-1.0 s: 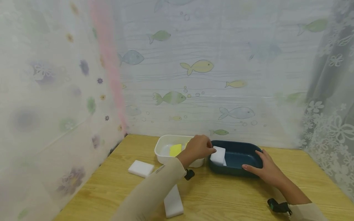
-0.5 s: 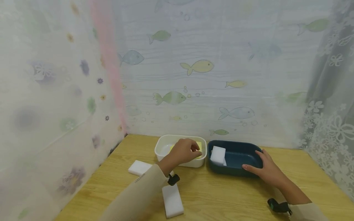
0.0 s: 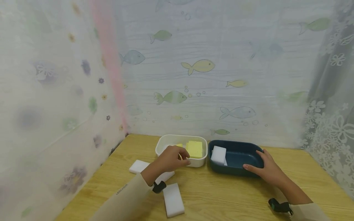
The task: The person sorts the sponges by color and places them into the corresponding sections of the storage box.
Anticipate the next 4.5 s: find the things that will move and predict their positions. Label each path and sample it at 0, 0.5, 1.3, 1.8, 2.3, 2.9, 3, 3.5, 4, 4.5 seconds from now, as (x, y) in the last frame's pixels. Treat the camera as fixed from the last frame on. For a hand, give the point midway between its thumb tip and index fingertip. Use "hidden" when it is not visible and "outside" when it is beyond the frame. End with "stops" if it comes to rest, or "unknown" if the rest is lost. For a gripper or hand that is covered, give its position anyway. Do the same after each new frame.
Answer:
white rectangular sponge: (174, 200) (174, 200) (178, 198) (183, 192) (184, 189) (185, 187) (185, 187) (185, 187) (187, 184) (188, 182)
left hand: (188, 161) (177, 173) (176, 186) (175, 183) (176, 182) (177, 185) (177, 185) (177, 186) (178, 183) (179, 182)

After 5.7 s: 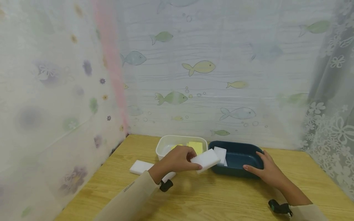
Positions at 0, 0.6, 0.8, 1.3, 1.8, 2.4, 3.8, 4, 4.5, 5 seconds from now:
white rectangular sponge: (206, 160) (213, 151) (215, 149) (219, 147) (220, 147) (222, 151) (221, 154) stops
left hand: (197, 164) (204, 156) (207, 155) (213, 152) (215, 152) (219, 157) (209, 154) (204, 153) (183, 154) (162, 151)

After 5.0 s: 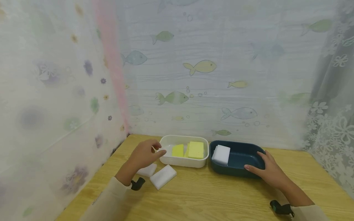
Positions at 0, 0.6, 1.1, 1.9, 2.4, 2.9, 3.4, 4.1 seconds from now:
white rectangular sponge: (147, 170) (147, 170) (147, 170) (145, 167) (147, 168) (150, 169) (153, 171) (156, 169)
white rectangular sponge: (163, 177) (163, 177) (163, 177) (163, 177) (163, 177) (166, 178) (169, 181) (173, 181)
left hand: (163, 151) (151, 151) (145, 158) (142, 166) (146, 167) (149, 170) (152, 171) (155, 170)

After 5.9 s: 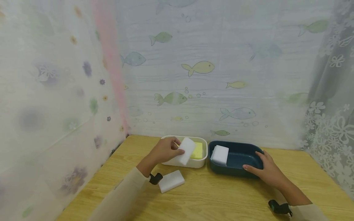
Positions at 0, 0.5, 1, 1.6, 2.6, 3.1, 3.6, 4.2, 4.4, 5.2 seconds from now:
white rectangular sponge: (185, 151) (196, 149) (208, 147) (220, 147) (239, 153) (240, 156) (240, 157) (240, 162) stops
left hand: (181, 149) (191, 147) (203, 146) (215, 146) (233, 152) (233, 157) (232, 160) (233, 158) (234, 156) (215, 153)

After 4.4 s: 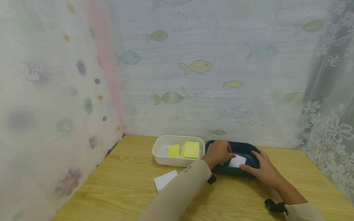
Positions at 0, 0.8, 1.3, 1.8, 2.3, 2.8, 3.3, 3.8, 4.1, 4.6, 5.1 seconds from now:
white rectangular sponge: (165, 180) (165, 180) (165, 180) (165, 180) (165, 180) (165, 181) (165, 181) (167, 182) (168, 181) (170, 178) (173, 174)
left hand: (231, 156) (213, 154) (196, 159) (180, 165) (172, 171) (169, 175) (169, 176) (171, 175) (172, 174) (173, 170) (176, 165)

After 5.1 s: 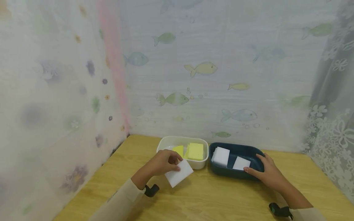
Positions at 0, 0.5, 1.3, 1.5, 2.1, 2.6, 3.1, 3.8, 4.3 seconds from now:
white rectangular sponge: (179, 173) (190, 164) (206, 154) (211, 153) (225, 152) (236, 153) (241, 157) (242, 160) (242, 162)
left hand: (180, 165) (190, 156) (205, 146) (208, 145) (221, 144) (231, 145) (235, 150) (235, 156) (235, 157)

